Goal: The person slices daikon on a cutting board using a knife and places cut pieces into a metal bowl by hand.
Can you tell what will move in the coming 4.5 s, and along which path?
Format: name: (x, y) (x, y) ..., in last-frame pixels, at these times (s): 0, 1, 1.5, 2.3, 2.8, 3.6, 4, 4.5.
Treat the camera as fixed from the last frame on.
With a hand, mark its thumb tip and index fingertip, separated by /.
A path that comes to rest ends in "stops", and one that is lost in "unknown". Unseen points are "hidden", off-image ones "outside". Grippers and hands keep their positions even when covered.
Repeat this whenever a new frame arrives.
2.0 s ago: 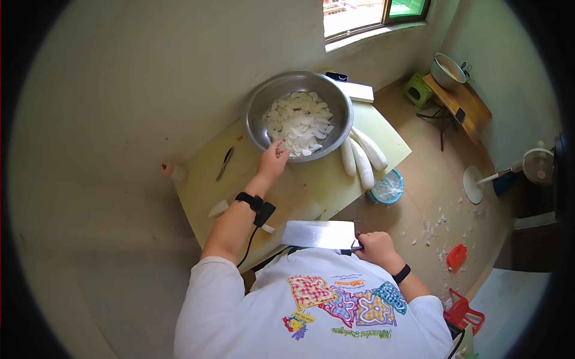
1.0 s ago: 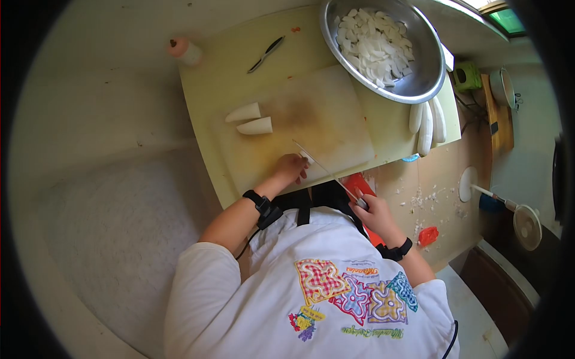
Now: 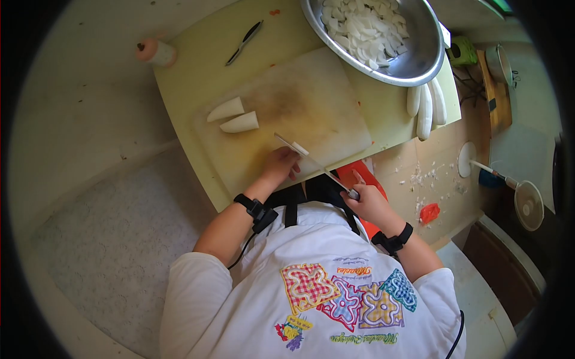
steel cleaver with dark handle: (314, 162) (308, 162) (304, 158) (343, 161) (378, 177) (384, 185) (366, 183) (336, 171)
thin daikon slice: (301, 148) (301, 148) (301, 148) (335, 139) (352, 142) (375, 86) hidden hidden
left hand: (299, 154)/(300, 159) (295, 151)/(301, 155) (297, 152)/(302, 156) (267, 135)/(268, 141) (365, 163)/(366, 153) (402, 97)/(403, 91) (326, 73)/(316, 59) (282, 156)/(281, 158)
right hand: (342, 196)/(353, 200) (340, 195)/(350, 200) (334, 188)/(342, 194) (377, 193)/(386, 190) (401, 201)/(411, 199) (409, 208)/(417, 207) (396, 209)/(402, 206) (362, 208)/(372, 210)

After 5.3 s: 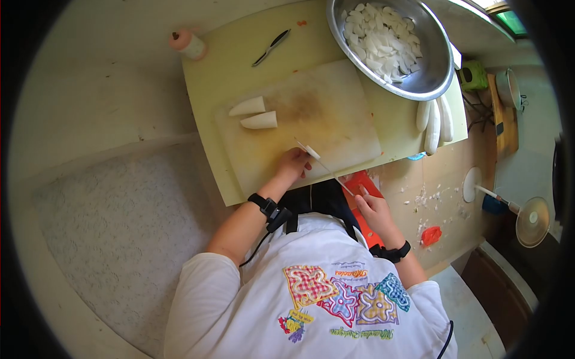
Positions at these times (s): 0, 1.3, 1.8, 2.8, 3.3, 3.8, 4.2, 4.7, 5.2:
steel cleaver with dark handle: (327, 169) (320, 160) (316, 158) (328, 155) (349, 166) (379, 182) (398, 183) (384, 174) (334, 163)
thin daikon slice: hidden (313, 152) (314, 153) (322, 150) (346, 146) (356, 147) (391, 82) hidden hidden
left hand: (308, 152)/(309, 159) (308, 154)/(311, 153) (308, 153)/(310, 156) (309, 152)/(309, 158) (282, 130)/(280, 137) (379, 171)/(378, 151) (423, 102)/(415, 90) (300, 100)/(296, 99) (309, 158)/(307, 162)
right hand: (357, 197)/(364, 210) (352, 190)/(362, 204) (348, 188)/(358, 201) (355, 181)/(362, 190) (376, 202)/(391, 203) (400, 214)/(414, 207) (413, 217)/(427, 215) (401, 210)/(408, 210) (367, 199)/(371, 210)

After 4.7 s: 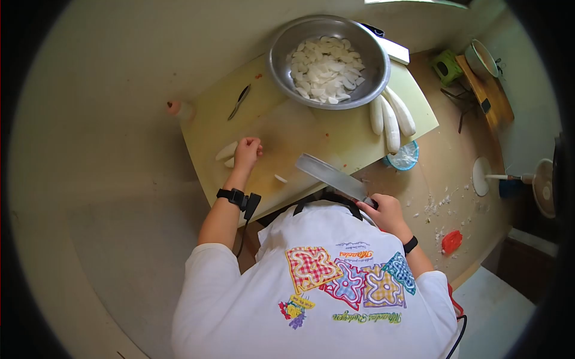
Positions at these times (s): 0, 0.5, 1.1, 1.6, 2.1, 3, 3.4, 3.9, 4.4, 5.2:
steel cleaver with dark handle: (334, 178) (293, 180) (285, 182) (285, 182) (289, 183) (273, 175) (272, 173) (273, 173) (280, 169) (304, 173)
small daikon chunk: (280, 179) (280, 179) (276, 177) (276, 176) (275, 176) (275, 177) (276, 178) (277, 178) (269, 171) (253, 156)
left hand: (258, 137)/(257, 137) (279, 183)/(280, 187) (280, 179)/(283, 184) (280, 179)/(283, 183) (279, 178)/(283, 182) (279, 180)/(283, 182) (279, 180)/(284, 182) (279, 181)/(283, 183) (281, 179)/(284, 185) (251, 155)/(251, 157)
right hand: (359, 206)/(371, 206) (323, 202)/(333, 213) (313, 202)/(325, 212) (313, 202)/(325, 212) (316, 203)/(330, 215) (297, 193)/(311, 203) (296, 191)/(310, 199) (297, 191)/(311, 199) (305, 185)/(314, 198) (332, 193)/(348, 188)

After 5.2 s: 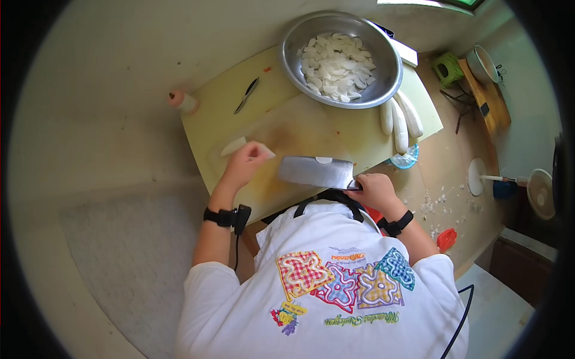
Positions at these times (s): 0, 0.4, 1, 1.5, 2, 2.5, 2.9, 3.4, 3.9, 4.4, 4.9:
steel cleaver with dark handle: (319, 172) (337, 178) (352, 179) (361, 182) (355, 172) (344, 171) (355, 171) (339, 165) (334, 163) (332, 164) (333, 159)
small daikon chunk: (269, 153) (332, 166) (360, 130) hidden hidden hidden hidden hidden hidden hidden hidden
tapered daikon half: (242, 156) (242, 156) (242, 156) (242, 156) (244, 158) (250, 158) (298, 164) (314, 163) stops
thin daikon slice: (323, 161) (339, 159) (362, 129) hidden hidden hidden hidden hidden hidden hidden hidden
left hand: (266, 153)/(265, 154) (332, 169)/(330, 163) (362, 129)/(357, 125) (323, 110)/(318, 94) (238, 166)/(232, 158) (255, 165)/(249, 154) (301, 172)/(295, 160) (313, 173)/(313, 163) (315, 170)/(319, 160) (316, 169)/(319, 162) (316, 166)/(321, 158)
right hand: (348, 193)/(362, 188) (368, 198)/(382, 189) (381, 203)/(394, 196) (388, 207)/(399, 203) (384, 198)/(393, 192) (370, 203)/(381, 201) (377, 204)/(387, 206) (368, 191)/(372, 199) (361, 184)/(366, 190) (358, 185)/(365, 190) (360, 177)/(366, 186)

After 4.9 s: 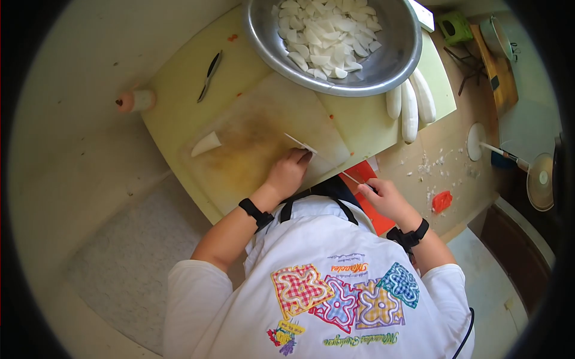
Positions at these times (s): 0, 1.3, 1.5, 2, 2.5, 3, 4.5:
steel cleaver with dark handle: (326, 161) (304, 151) (307, 167) (312, 200) (326, 204) (344, 198) (327, 169)
tapered daikon half: (305, 160) (298, 169) (294, 186) hidden hidden hidden (300, 161)
thin daikon slice: (310, 148) (306, 144) (308, 149) (309, 166) (320, 162) hidden hidden
left hand: (305, 166)/(310, 156) (293, 170)/(295, 158) (272, 178)/(270, 167) (301, 192)/(304, 182) (319, 176)/(325, 167) (318, 75)/(307, 49) (300, 170)/(308, 160)
right hand: (359, 188)/(365, 194) (338, 178)/(349, 178) (340, 193)/(356, 187) (350, 221)/(362, 210) (359, 230)/(373, 222) (369, 231)/(381, 227) (363, 204)/(368, 200)

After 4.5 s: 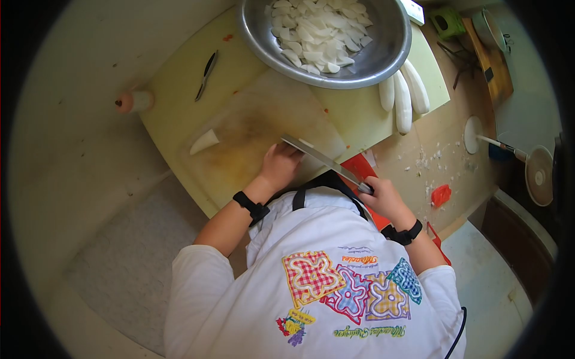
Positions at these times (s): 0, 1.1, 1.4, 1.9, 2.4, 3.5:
steel cleaver with dark handle: (323, 161) (315, 153) (314, 151) (311, 149) (311, 150) (384, 183)
thin daikon slice: (306, 143) (306, 143) (306, 143) (306, 143) (306, 143) (320, 136)
left hand: (297, 163)/(304, 153) (296, 162)/(302, 155) (297, 161)/(302, 154) (298, 159)/(302, 154) (298, 162)/(300, 154) (319, 140)/(315, 134)
right hand: (361, 195)/(365, 190) (353, 182)/(358, 182) (349, 178)/(356, 178) (349, 177)/(353, 177) (346, 179)/(354, 179) (388, 225)/(393, 231)

